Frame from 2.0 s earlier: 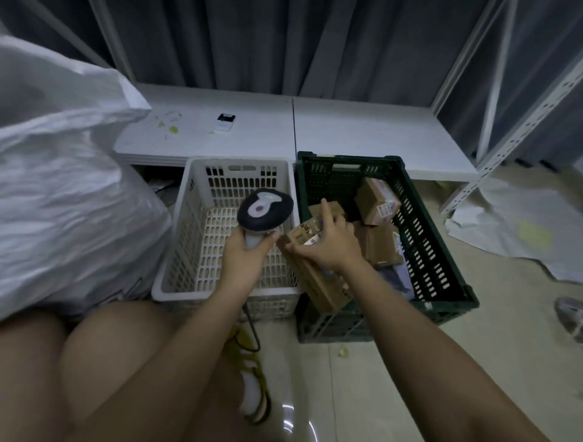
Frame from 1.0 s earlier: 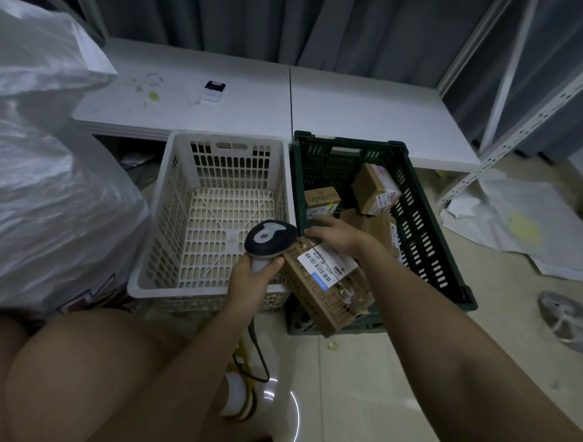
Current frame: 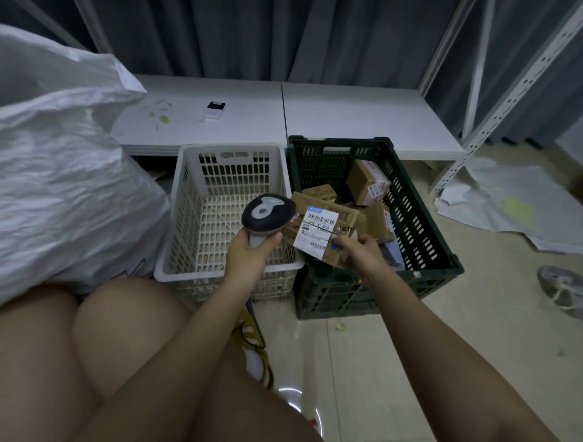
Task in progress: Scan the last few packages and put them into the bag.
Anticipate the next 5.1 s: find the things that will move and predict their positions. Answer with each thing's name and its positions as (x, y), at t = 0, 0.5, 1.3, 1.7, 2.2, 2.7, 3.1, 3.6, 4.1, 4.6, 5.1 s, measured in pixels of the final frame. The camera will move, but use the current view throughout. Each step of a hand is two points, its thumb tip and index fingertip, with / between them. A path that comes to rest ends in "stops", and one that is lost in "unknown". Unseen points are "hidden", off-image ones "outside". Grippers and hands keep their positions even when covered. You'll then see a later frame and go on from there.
handheld barcode scanner: (268, 215) (286, 218) (289, 216) (282, 192) outside hidden hidden (234, 25) (286, 154) (273, 191) (264, 186)
printed cardboard box with blue-marked label: (321, 230) (324, 192) (325, 183) (323, 160) outside outside hidden hidden hidden hidden hidden
left hand: (281, 230)/(268, 215) (291, 238)/(284, 219) (295, 237)/(289, 218) (288, 217)/(282, 196) outside unknown
right hand: (331, 235)/(345, 238) (339, 214)/(350, 209) (339, 207)/(351, 201) (336, 187)/(349, 180) outside outside outside (321, 164)/(313, 156) (335, 227)/(333, 227) (327, 250)/(335, 239) (328, 254)/(331, 243)

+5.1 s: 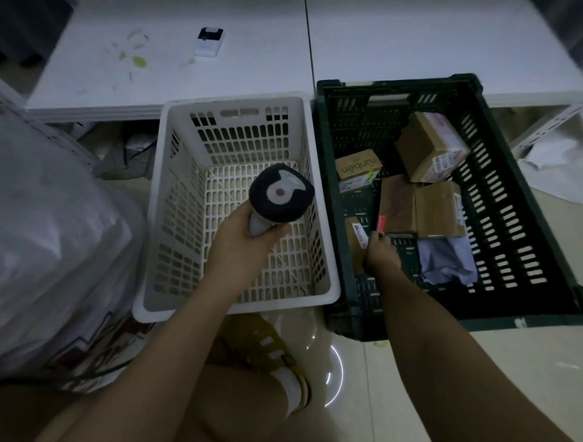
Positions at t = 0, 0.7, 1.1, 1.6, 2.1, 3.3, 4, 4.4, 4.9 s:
handheld barcode scanner: (281, 195) (311, 194) (345, 173) (328, 176) (336, 176) (279, 214) (311, 224) (330, 243) (331, 244)
small plain cardboard box with white label: (440, 210) (440, 210) (444, 207) (438, 208) (416, 200) (343, 244) (377, 201) (378, 187) (379, 186)
left hand: (288, 222)/(283, 200) (320, 221)/(310, 195) (356, 201)/(343, 172) (339, 200)/(325, 180) (345, 203)/(332, 178) (300, 241)/(280, 216) (322, 255)/(310, 224) (334, 275)/(331, 249) (333, 277)/(330, 250)
right hand: (371, 255)/(375, 238) (392, 253)/(400, 239) (430, 230)/(442, 215) (430, 234)/(458, 222) (420, 217)/(440, 213) (354, 266)/(392, 239) (415, 227)/(416, 211) (424, 207)/(427, 187) (426, 205)/(430, 185)

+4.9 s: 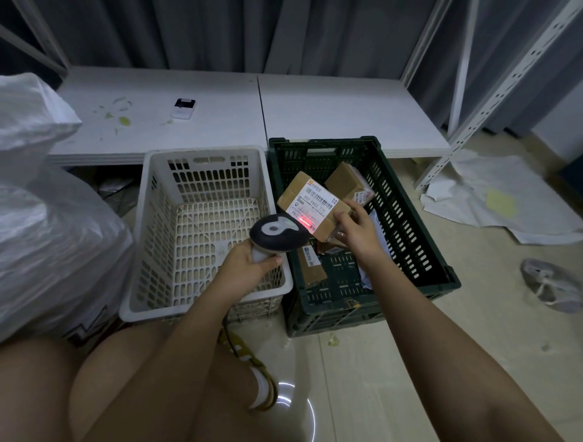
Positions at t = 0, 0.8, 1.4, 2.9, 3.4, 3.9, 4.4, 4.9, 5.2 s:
handheld barcode scanner: (279, 234) (162, 120) hidden (330, 157) (304, 177) (295, 178) (284, 179) (262, 195) (260, 203)
small plain cardboard box with white label: (313, 206) (257, 129) hidden hidden hidden hidden hidden hidden hidden
cardboard box with red-lettered white tape: (350, 184) (350, 184) (350, 184) (350, 184) (348, 184) (347, 186) (334, 195) (302, 228) (295, 238)
left hand: (281, 256)/(278, 239) (180, 161)/(157, 133) unknown
right hand: (338, 212)/(341, 201) (285, 139)/(301, 122) unknown

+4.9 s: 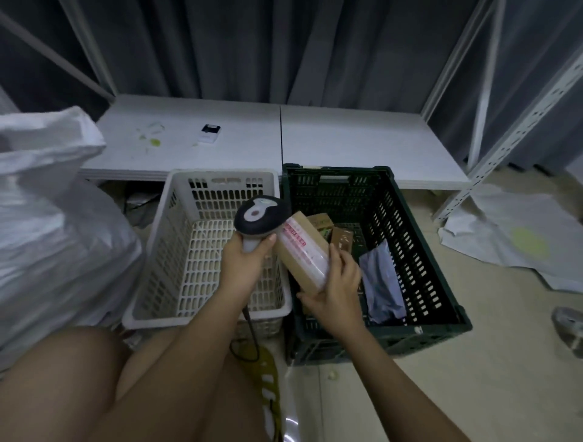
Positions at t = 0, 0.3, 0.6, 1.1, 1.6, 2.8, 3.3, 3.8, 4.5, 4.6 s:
handheld barcode scanner: (261, 217) (259, 225) (260, 226) (266, 231) (272, 220) (276, 241) (239, 195) outside hidden hidden
cardboard box with red-lettered white tape: (303, 252) (294, 262) (293, 260) (295, 269) (312, 227) (314, 227) (295, 197) (119, 21) outside outside
left hand: (273, 231)/(260, 216) (269, 241)/(260, 230) (272, 241)/(262, 230) (275, 245)/(266, 239) (280, 237)/(272, 223) (280, 264)/(280, 252) (249, 218)/(240, 200) outside unknown
right hand: (297, 290)/(328, 248) (308, 272)/(307, 271) (292, 271)/(320, 256) (308, 238)/(305, 246) (329, 224)/(350, 208) (328, 224)/(349, 207) (306, 195)/(335, 177) outside outside outside

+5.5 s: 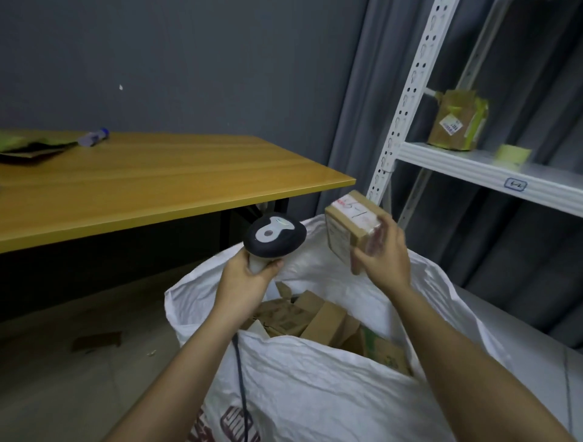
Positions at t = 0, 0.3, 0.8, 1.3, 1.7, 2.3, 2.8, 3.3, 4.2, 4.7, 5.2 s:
handheld barcode scanner: (274, 237) (280, 237) (276, 245) (475, 324) outside outside outside outside outside outside outside
cardboard box with red-lettered white tape: (355, 230) (329, 255) (299, 284) stops
left hand: (283, 257)/(271, 239) (288, 258)/(276, 238) (287, 270)/(276, 249) (497, 366)/(471, 335) outside outside outside outside outside outside outside
right hand: (353, 247)/(377, 215) (333, 269)/(344, 227) (331, 292)/(334, 256) (509, 369)/(511, 345) outside outside outside outside outside outside outside

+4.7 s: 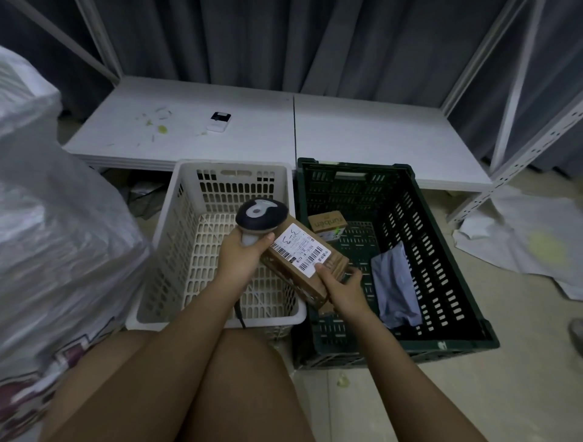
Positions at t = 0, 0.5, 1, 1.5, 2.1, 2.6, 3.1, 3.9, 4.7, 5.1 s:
handheld barcode scanner: (261, 216) (254, 209) (257, 210) (267, 226) (279, 234) (278, 233) (265, 208) hidden hidden outside
dark brown glossy taped box: (303, 259) (331, 225) (312, 253) (316, 234) (323, 229) (324, 230) (315, 221) hidden outside outside
left hand: (271, 231)/(262, 220) (267, 228)/(251, 210) (269, 232)/(255, 212) (275, 248)/(269, 231) (285, 258)/(285, 243) (285, 257)/(285, 243) (275, 235)/(267, 210) unknown
right hand: (316, 268)/(343, 265) (346, 209)/(366, 183) (323, 217)/(326, 203) (332, 203)/(336, 191) (339, 198)/(340, 186) (341, 199)/(343, 187) (338, 192)/(347, 178) unknown

